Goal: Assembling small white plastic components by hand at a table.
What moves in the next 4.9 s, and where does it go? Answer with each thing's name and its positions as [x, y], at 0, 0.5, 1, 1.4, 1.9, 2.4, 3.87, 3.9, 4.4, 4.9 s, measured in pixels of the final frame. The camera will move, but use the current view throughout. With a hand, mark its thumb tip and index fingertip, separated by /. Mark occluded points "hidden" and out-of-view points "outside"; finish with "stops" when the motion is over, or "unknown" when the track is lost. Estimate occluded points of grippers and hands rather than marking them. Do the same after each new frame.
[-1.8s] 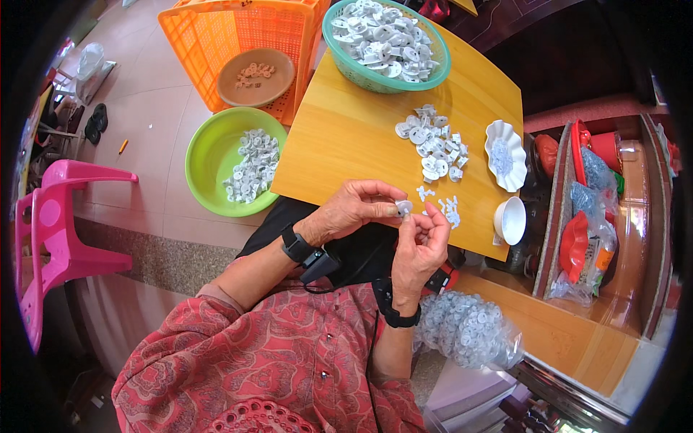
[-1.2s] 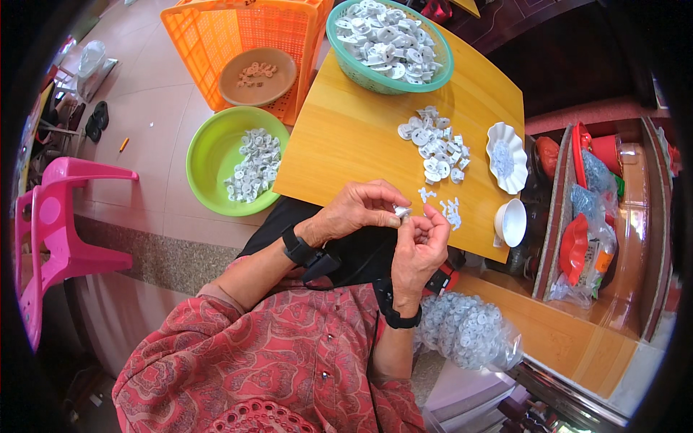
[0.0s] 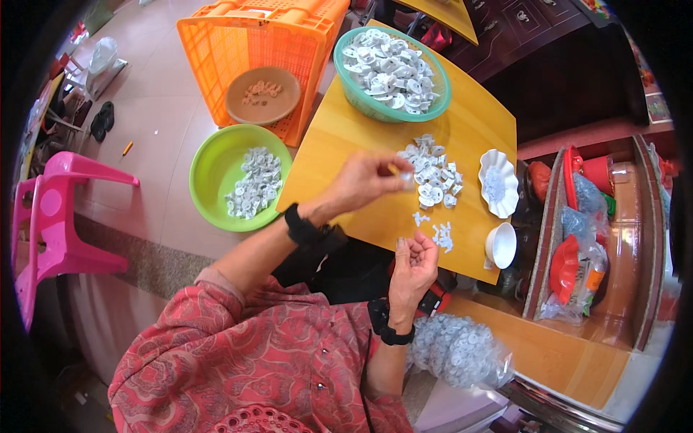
white plastic disc: [406, 178] [430, 95] hidden hidden hidden hidden hidden hidden hidden hidden
white plastic disc: hidden hidden hidden hidden hidden hidden [412, 208] [411, 208] [401, 229] [398, 230]
left hand: [408, 188]/[410, 174] [439, 106]/[430, 88] [403, 237]/[414, 229] [400, 242]/[414, 238] [395, 244]/[405, 240] [398, 246]/[409, 244] [406, 205]/[410, 204] [404, 206]/[409, 206] [392, 238]/[403, 219] [390, 235]/[404, 219]
right hand: [404, 240]/[415, 234] [419, 251]/[425, 247] [418, 250]/[423, 242] [418, 251]/[424, 244] [420, 255]/[422, 248] [418, 257]/[421, 248] [422, 251]/[424, 250] [422, 250]/[423, 249] [416, 239]/[418, 239] [408, 240]/[414, 240]

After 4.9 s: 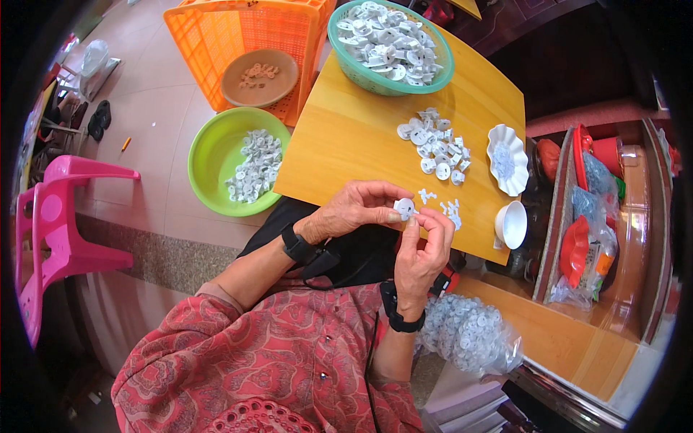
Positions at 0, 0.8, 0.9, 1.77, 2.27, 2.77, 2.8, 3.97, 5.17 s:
white plastic disc: [404, 209] [400, 210] [401, 211] [399, 211] [399, 212] [398, 210] [399, 210] [392, 205] [381, 200]
left hand: [396, 215]/[409, 198] [395, 214]/[410, 201] [394, 212]/[408, 200] [392, 212]/[406, 202] [392, 213]/[406, 202] [390, 209]/[405, 201] [390, 208]/[405, 201] [380, 201]/[400, 193] [375, 204]/[391, 194]
right hand: [414, 219]/[420, 220] [407, 219]/[414, 217] [407, 220]/[413, 218] [407, 220]/[413, 219] [407, 219]/[414, 218] [404, 219]/[411, 218] [403, 219]/[411, 217] [398, 212]/[403, 214] [387, 208]/[394, 206]

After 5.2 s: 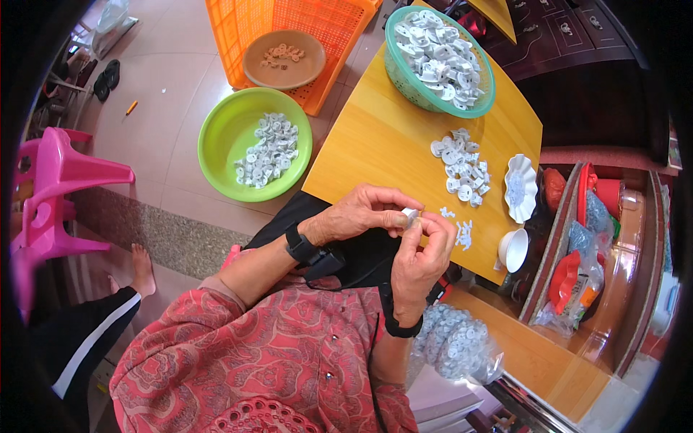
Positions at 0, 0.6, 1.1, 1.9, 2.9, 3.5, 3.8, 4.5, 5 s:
white plastic disc: [409, 215] [401, 206] [398, 200] [396, 197] hidden hidden hidden hidden hidden
white plastic disc: [453, 185] [453, 185] [453, 185] [453, 185] [453, 185] hidden hidden [431, 212] [426, 216]
small white plastic pin: hidden hidden hidden hidden [432, 227] [423, 238] [418, 243] [437, 223] [433, 222]
left hand: [404, 218]/[419, 210] [396, 201]/[409, 196] [392, 199]/[404, 193] [390, 195]/[401, 190] [455, 148]/[450, 141] [445, 190]/[446, 181] [441, 193]/[442, 185] [421, 198]/[431, 202] [417, 201]/[428, 205]
right hand: [415, 224]/[422, 224] [408, 214]/[414, 216] [406, 207]/[412, 207] [407, 201]/[408, 203] [436, 239]/[441, 235] [416, 246]/[429, 234] [420, 248]/[426, 242] [438, 230]/[437, 225] [434, 228]/[441, 218]

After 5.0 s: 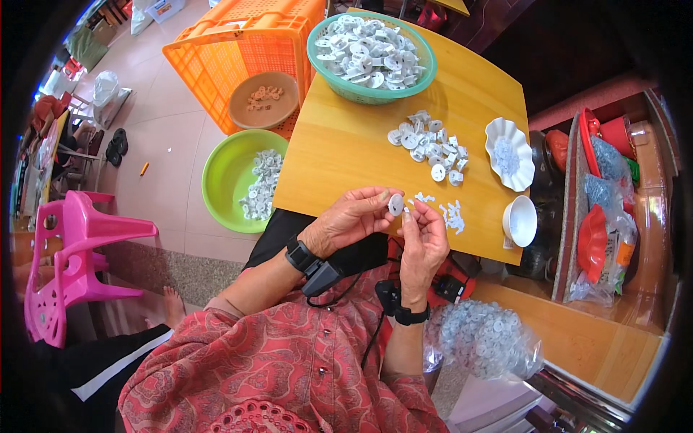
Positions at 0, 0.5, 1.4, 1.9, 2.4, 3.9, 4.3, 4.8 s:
left hand: [382, 192]/[398, 194] [381, 198]/[398, 194] [387, 213]/[400, 208] [383, 203]/[394, 199] [383, 202]/[395, 199] [430, 166]/[434, 157] [434, 182]/[434, 170] [404, 174]/[408, 173]
right hand: [408, 215]/[414, 203] [404, 214]/[416, 201] [399, 217]/[409, 206] [402, 216]/[412, 205] [405, 212]/[414, 205] [407, 242]/[409, 223] [411, 240]/[415, 223] [404, 240]/[407, 232]

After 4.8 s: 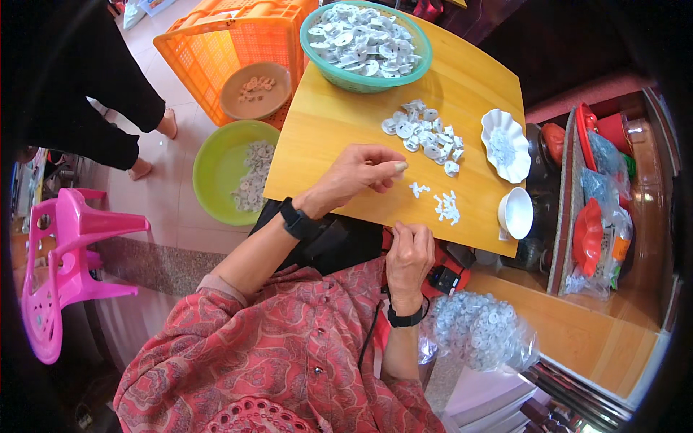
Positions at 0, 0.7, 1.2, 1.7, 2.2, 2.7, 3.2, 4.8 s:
white plastic disc: hidden [385, 189] [388, 197] [392, 200] [393, 200] [392, 201] [387, 203] hidden
left hand: [399, 164]/[403, 163] [371, 174]/[389, 175] [374, 189]/[390, 185] [379, 196]/[391, 188] [380, 201]/[394, 189] [383, 206]/[395, 191] [381, 211]/[393, 196] [393, 150]/[400, 139]
right hand: [398, 231]/[402, 223] [403, 217]/[405, 213] [397, 208]/[400, 205] [404, 208]/[405, 206] [401, 210]/[405, 212] [399, 211]/[406, 211] [395, 210]/[401, 211] [417, 217]/[420, 197]

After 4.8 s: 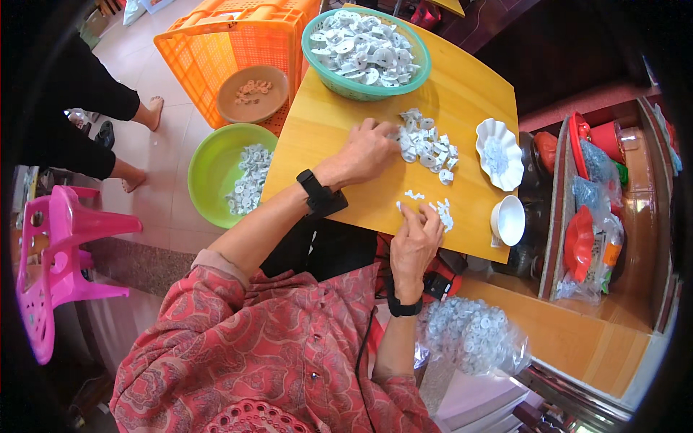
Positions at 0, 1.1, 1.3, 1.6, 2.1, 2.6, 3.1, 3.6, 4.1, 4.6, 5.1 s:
white plastic disc: hidden hidden [382, 195] [383, 192] [381, 197] [382, 210] stops
small white plastic pin: [398, 205] [397, 217] [394, 216] [388, 230] [390, 218] [391, 214] [391, 214] [390, 214] [391, 210] [391, 209] hidden
left hand: [390, 158]/[396, 147] [379, 203]/[389, 195] [382, 200]/[388, 188] [379, 195]/[383, 183] [366, 188]/[383, 185] [369, 199]/[383, 198] [367, 197]/[383, 194] stops
right hand: [411, 223]/[415, 204] [402, 237]/[404, 219] [392, 238]/[398, 219] [389, 235]/[393, 230] [391, 222]/[392, 222] [392, 215]/[395, 214] stops

